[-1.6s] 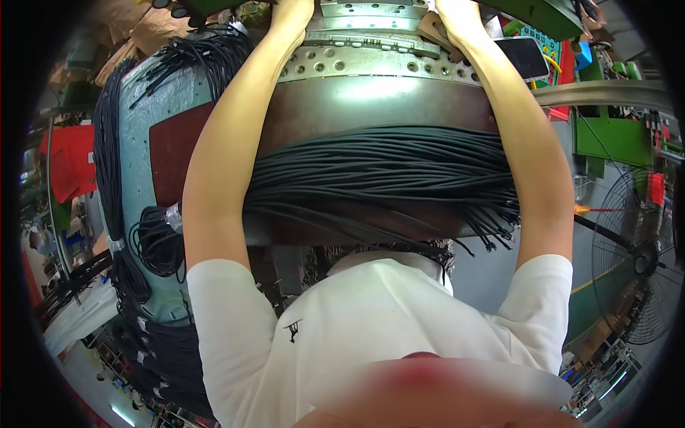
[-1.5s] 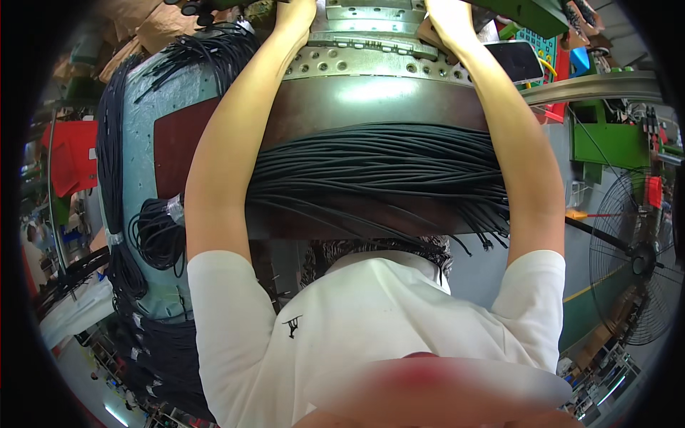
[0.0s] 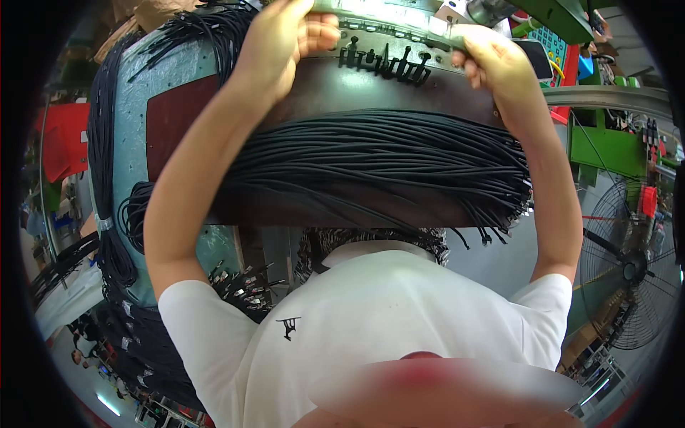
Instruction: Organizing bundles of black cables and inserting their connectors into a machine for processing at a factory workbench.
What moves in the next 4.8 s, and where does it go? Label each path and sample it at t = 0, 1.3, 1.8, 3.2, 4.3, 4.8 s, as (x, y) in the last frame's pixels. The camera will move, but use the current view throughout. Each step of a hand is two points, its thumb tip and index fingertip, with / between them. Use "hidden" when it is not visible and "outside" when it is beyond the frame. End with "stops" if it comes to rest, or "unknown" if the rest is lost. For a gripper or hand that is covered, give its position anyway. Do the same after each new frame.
taped bundle of black cables: (359, 155) (359, 155) (359, 155) (302, 136) (270, 145) (268, 150)
black plastic molding runner: (385, 64) (385, 64) (385, 64) (383, 92) hidden hidden
left hand: outside/(315, 7) (292, 240)/(323, 243) (259, 217)/(261, 205) (269, 93)/(242, 38) unknown
right hand: (468, 37)/(451, 45) (583, 187)/(584, 169) (448, 214)/(449, 207) (434, 102)/(436, 88) (432, 178)/(435, 111) (469, 179)/(472, 112)

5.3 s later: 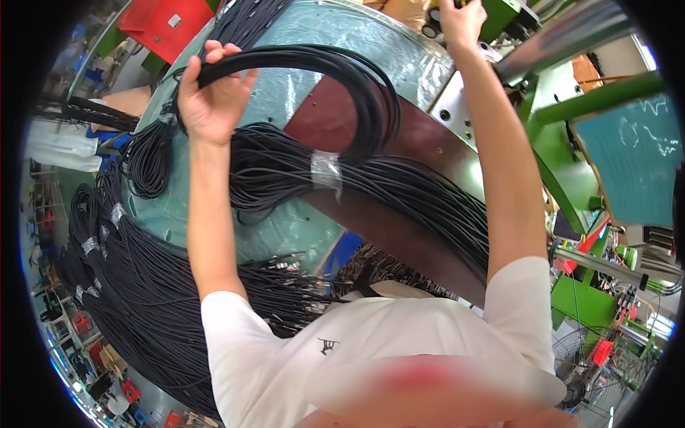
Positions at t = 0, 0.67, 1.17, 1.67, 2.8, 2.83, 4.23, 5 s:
taped bundle of black cables: (391, 182) (391, 183) (364, 164) (392, 172) (358, 158) (358, 158) (388, 180) (393, 176)
yellow air blow gun: (449, 9) (397, 94) (326, 223) (421, 220) (360, 190) (362, 190) (414, 281) (386, 262)
left hand: (190, 57)/(212, 40) (180, 73)/(191, 61) (178, 55)/(213, 39) (190, 62)/(205, 43) (161, 85)/(169, 78) (160, 85)/(168, 78) (179, 63)/(191, 62) (176, 65)/(186, 64)

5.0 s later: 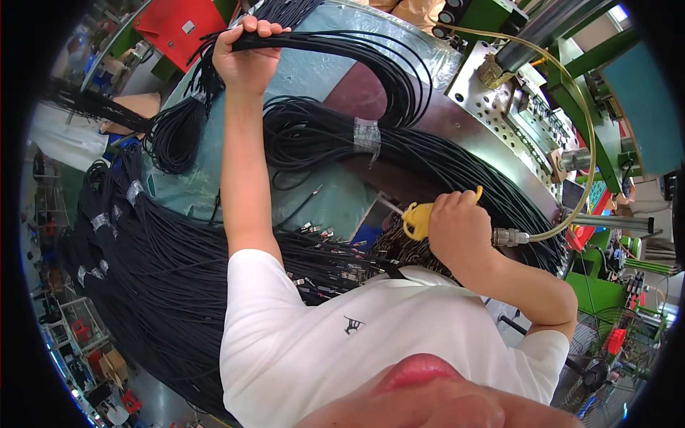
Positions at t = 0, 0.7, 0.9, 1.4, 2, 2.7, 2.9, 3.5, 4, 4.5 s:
taped bundle of black cables: (417, 152) (422, 156) (420, 158) (405, 160) (412, 171) (487, 200) (486, 193) (474, 186) (470, 230) (504, 246)
yellow air blow gun: (423, 219) (457, 67) (462, 26) outside outside stops
left hand: (231, 34)/(243, 33) (236, 37)/(246, 39) (243, 37)/(255, 39) (241, 37)/(255, 39) (249, 27)/(295, 33) (367, 132)/(358, 104) (379, 122)/(371, 92) (516, 247)/(533, 190) (486, 277)/(524, 265) (510, 269)/(546, 250)

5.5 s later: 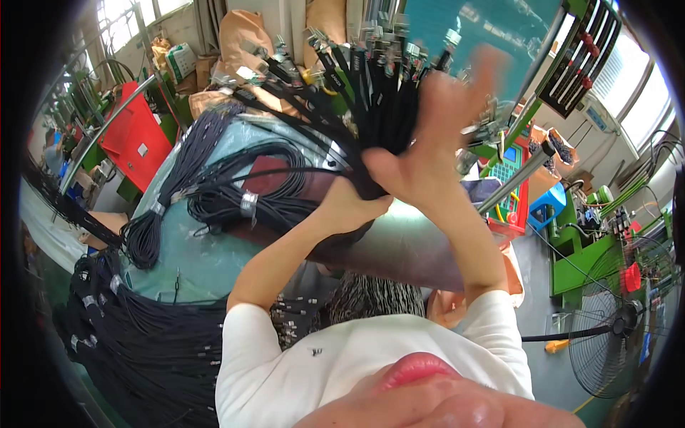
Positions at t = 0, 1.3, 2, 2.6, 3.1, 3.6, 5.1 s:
taped bundle of black cables: (337, 198) (333, 196) (348, 202) (340, 213) (339, 215) (364, 222) (379, 223)
left hand: (394, 193)/(396, 165) (382, 215)/(395, 185) (401, 165)/(394, 150) (404, 195)/(404, 172) (398, 212)/(406, 189) (408, 235)/(422, 207) (388, 133)/(379, 132)
right hand: (357, 151)/(395, 74) (506, 93)/(466, 56) (350, 263)/(325, 236) (376, 176)/(365, 131) (493, 169)/(488, 130) (520, 292)/(538, 267) (433, 163)/(439, 156)

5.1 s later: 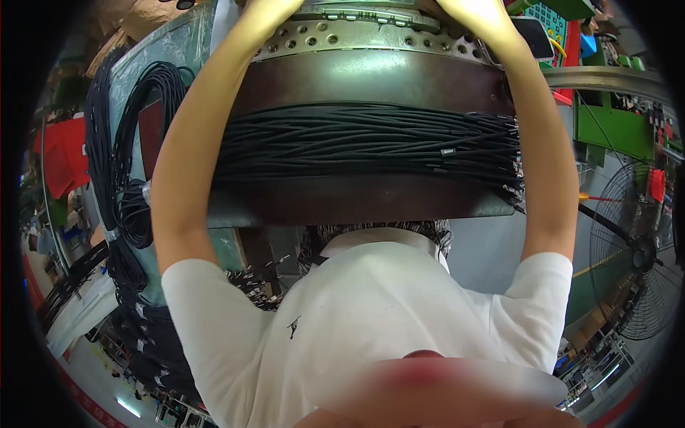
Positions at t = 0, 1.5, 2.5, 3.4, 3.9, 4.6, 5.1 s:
metal connector fixture bar: hidden (357, 70) (367, 82) (356, 94) (376, 91) (380, 90) (380, 87)
black plastic molding runner: hidden (359, 56) (363, 71) (359, 83) (371, 79) (367, 60) (583, 143)
left hand: outside (307, 82)/(275, 77) (352, 83)/(345, 76) (324, 102)/(318, 67) (315, 100)/(310, 82) (316, 95)/(308, 77) (257, 140)/(262, 112)
right hand: outside (426, 78)/(430, 53) (389, 85)/(403, 77) (382, 106)/(389, 72) (379, 79)/(383, 59) (360, 61)/(372, 33) (582, 144)/(601, 137)

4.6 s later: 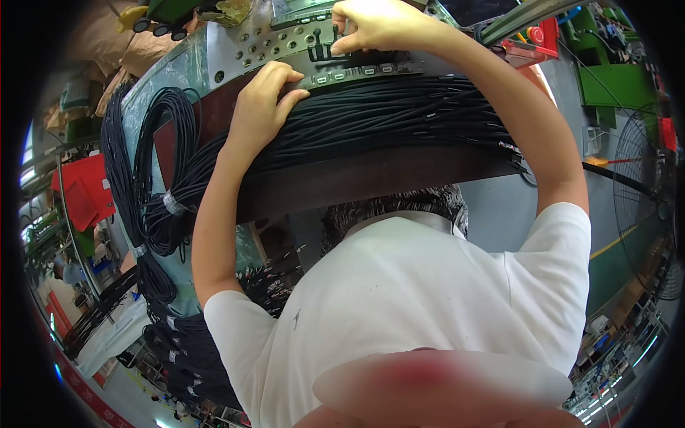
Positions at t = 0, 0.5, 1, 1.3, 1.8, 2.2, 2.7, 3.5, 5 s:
taped bundle of black cables: (342, 120) (342, 120) (368, 116) (370, 121) (348, 119) (348, 121) (350, 115) (365, 113) (373, 102)
black plastic molding runner: (334, 47) (566, 84) hidden hidden hidden hidden hidden hidden hidden
brown paper sack: (538, 88) (538, 88) (532, 99) (515, 104) (515, 127) (495, 139) (512, 133) (501, 131) (532, 217)
loose black machine cord: (491, 56) (491, 56) (491, 56) (491, 56) (491, 56) (491, 56) (528, 79) (496, 70) (496, 70)
left hand: (305, 91)/(296, 76) (260, 139)/(261, 114) (248, 132)/(245, 128) (249, 143)/(238, 139) (235, 147)/(223, 143) (230, 144)/(219, 140) (232, 144)/(224, 140) (242, 142)/(233, 136) (257, 126)/(251, 120)
right hand: (334, 52)/(341, 27) (574, 89)/(592, 79) (557, 103)/(555, 97) (509, 115)/(516, 103) (483, 158)/(484, 158) (463, 136)/(472, 130) (522, 102)/(513, 102) (467, 132)/(479, 116) (530, 202)/(529, 202)

